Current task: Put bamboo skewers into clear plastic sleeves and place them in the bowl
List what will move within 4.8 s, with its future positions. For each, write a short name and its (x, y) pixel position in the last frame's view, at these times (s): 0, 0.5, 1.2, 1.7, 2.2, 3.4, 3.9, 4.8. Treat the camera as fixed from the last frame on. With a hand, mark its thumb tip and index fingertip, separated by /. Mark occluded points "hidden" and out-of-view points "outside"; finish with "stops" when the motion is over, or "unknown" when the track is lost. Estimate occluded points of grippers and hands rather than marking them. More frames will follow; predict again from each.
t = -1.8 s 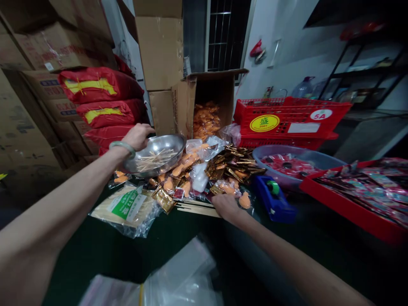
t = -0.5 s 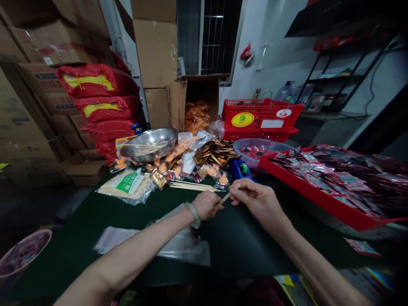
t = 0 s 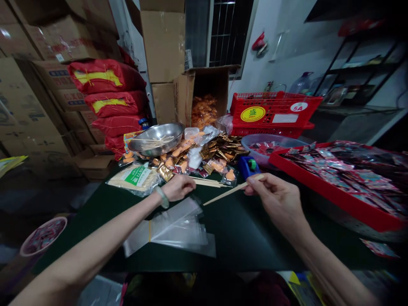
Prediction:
bunch of bamboo skewers: (233, 190) (223, 192) (211, 221) (239, 209) (233, 195) (233, 190) (227, 186) (230, 184)
left hand: (192, 190)/(196, 193) (171, 210)/(175, 194) (170, 220)/(173, 210) (190, 211)/(191, 201) (191, 206)/(195, 202) (199, 202)/(198, 202) (187, 202)/(189, 207) (195, 210)/(190, 213)
right hand: (246, 179)/(246, 185) (234, 186)/(235, 190) (228, 218)/(225, 222) (261, 207)/(263, 209) (247, 191)/(246, 194) (249, 183)/(248, 189) (243, 174)/(246, 180) (246, 166)/(250, 172)

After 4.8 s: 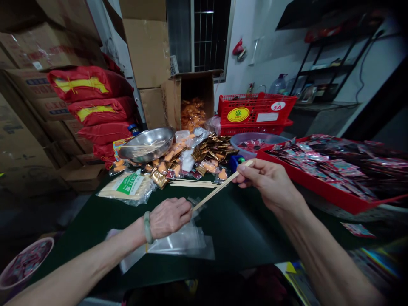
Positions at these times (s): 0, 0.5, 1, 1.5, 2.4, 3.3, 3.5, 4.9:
bunch of bamboo skewers: (222, 185) (221, 188) (202, 211) (236, 172) (196, 243) (187, 232) (198, 244) (194, 243)
clear plastic sleeve: (167, 234) (169, 236) (172, 236) (231, 177) (192, 240) (181, 232) (192, 242) (186, 241)
left hand: (191, 214)/(187, 218) (190, 217)/(185, 221) (196, 216)/(191, 221) (181, 192)/(183, 181) (205, 194)/(212, 195) (194, 184)/(197, 182) (206, 189)/(209, 189) (194, 195)/(195, 194)
right hand: (235, 166)/(239, 172) (233, 170)/(238, 176) (209, 198)/(211, 205) (244, 164)/(247, 169) (210, 189)/(204, 194) unknown

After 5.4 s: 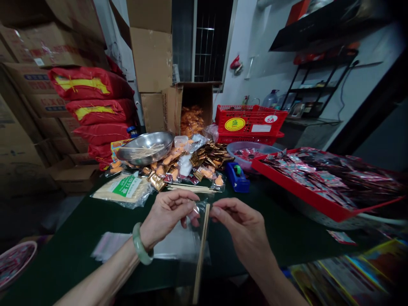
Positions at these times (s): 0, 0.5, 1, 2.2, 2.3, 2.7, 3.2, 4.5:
bunch of bamboo skewers: (202, 252) (195, 245) (193, 255) (178, 258) (182, 252) (183, 259) (189, 260) (153, 149)
clear plastic sleeve: (194, 251) (190, 243) (185, 252) (174, 252) (177, 247) (178, 252) (183, 256) (154, 146)
bunch of bamboo skewers: hidden hidden hidden hidden hidden hidden (189, 192) (187, 184)
left hand: (198, 203)/(199, 202) (198, 203)/(199, 200) (196, 205)/(195, 209) (200, 216)/(196, 203) (200, 216)/(197, 199) (194, 198)/(197, 191) (201, 211)/(198, 219) (154, 137)/(155, 139)
right hand: (211, 211)/(212, 209) (207, 211)/(206, 203) (210, 210)/(210, 210) (219, 220)/(209, 210) (228, 214)/(215, 201) (202, 222)/(208, 238) (203, 208)/(210, 223) (204, 186)/(200, 185)

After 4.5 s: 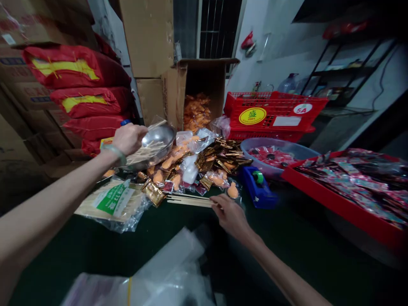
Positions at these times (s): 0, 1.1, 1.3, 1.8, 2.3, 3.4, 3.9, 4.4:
bunch of bamboo skewers: (193, 202) (234, 232) (271, 255) outside (241, 259) (239, 254) (257, 246) (261, 244)
clear plastic sleeve: hidden hidden (154, 294) outside (152, 301) (153, 294) (157, 292) (159, 294)
left hand: (145, 137)/(147, 139) (240, 228)/(236, 239) (254, 253)/(247, 264) (200, 266)/(205, 270) (175, 263)/(188, 259) (179, 261)/(191, 248) (190, 249)/(194, 248) (195, 244)/(204, 239)
right hand: (215, 204)/(209, 201) (231, 238)/(229, 235) (266, 244)/(255, 228) (337, 289)/(326, 287) (258, 235)/(256, 242) (257, 233)/(253, 238) (274, 229)/(268, 233) (278, 228)/(272, 233)

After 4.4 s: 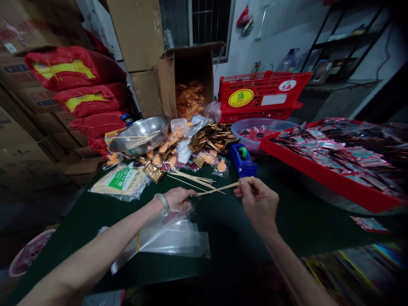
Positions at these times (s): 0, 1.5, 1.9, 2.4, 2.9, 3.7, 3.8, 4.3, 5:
bunch of bamboo skewers: (224, 188) (212, 180) (191, 188) (191, 217) (186, 221) (182, 228) (181, 230) (176, 236) (188, 243)
clear plastic sleeve: (158, 231) (207, 192) (181, 191) (186, 224) (183, 225) (173, 233) (171, 235) (166, 240) (177, 251)
single bamboo skewer: hidden hidden hidden hidden (205, 188) (196, 187) (196, 188) (206, 196) (254, 129)
left hand: (186, 204)/(194, 201) (185, 186)/(186, 174) (201, 174)/(202, 183) (197, 175)/(196, 182) (190, 175)/(190, 179) (178, 175)/(181, 182) (179, 176)/(182, 184) (178, 178)/(180, 187) (189, 185)/(194, 193)
right hand: (240, 179)/(238, 184) (223, 165)/(222, 171) (203, 165)/(200, 162) (202, 166)/(195, 160) (243, 251)/(232, 233) (203, 193)/(205, 187) (204, 193)/(206, 188) (198, 191)/(200, 188) (225, 154)/(232, 156)

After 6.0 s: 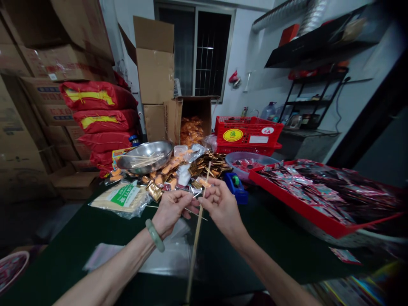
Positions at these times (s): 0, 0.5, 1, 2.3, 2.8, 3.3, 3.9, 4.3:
bunch of bamboo skewers: (194, 251) (186, 193) (175, 211) (175, 216) (190, 249) (185, 254) (180, 247) (179, 249)
clear plastic sleeve: (190, 247) (181, 195) (172, 210) (171, 214) (183, 246) (178, 252) (175, 245) (172, 247)
single bamboo skewer: (203, 200) (191, 174) (172, 205) (170, 213) (185, 250) (175, 255) (171, 247) (174, 248)
left hand: (196, 195)/(197, 202) (185, 168)/(186, 174) (182, 174)/(185, 180) (181, 180)/(184, 181) (192, 200)/(193, 191) (183, 204)/(185, 208) (186, 206)/(181, 209) (182, 211)/(172, 197)
right hand: (198, 199)/(205, 186) (207, 156)/(215, 139) (189, 175)/(184, 168) (217, 239)/(216, 239) (197, 204)/(200, 203) (201, 212)/(197, 216) (195, 209)/(199, 210) (198, 205)/(189, 199)

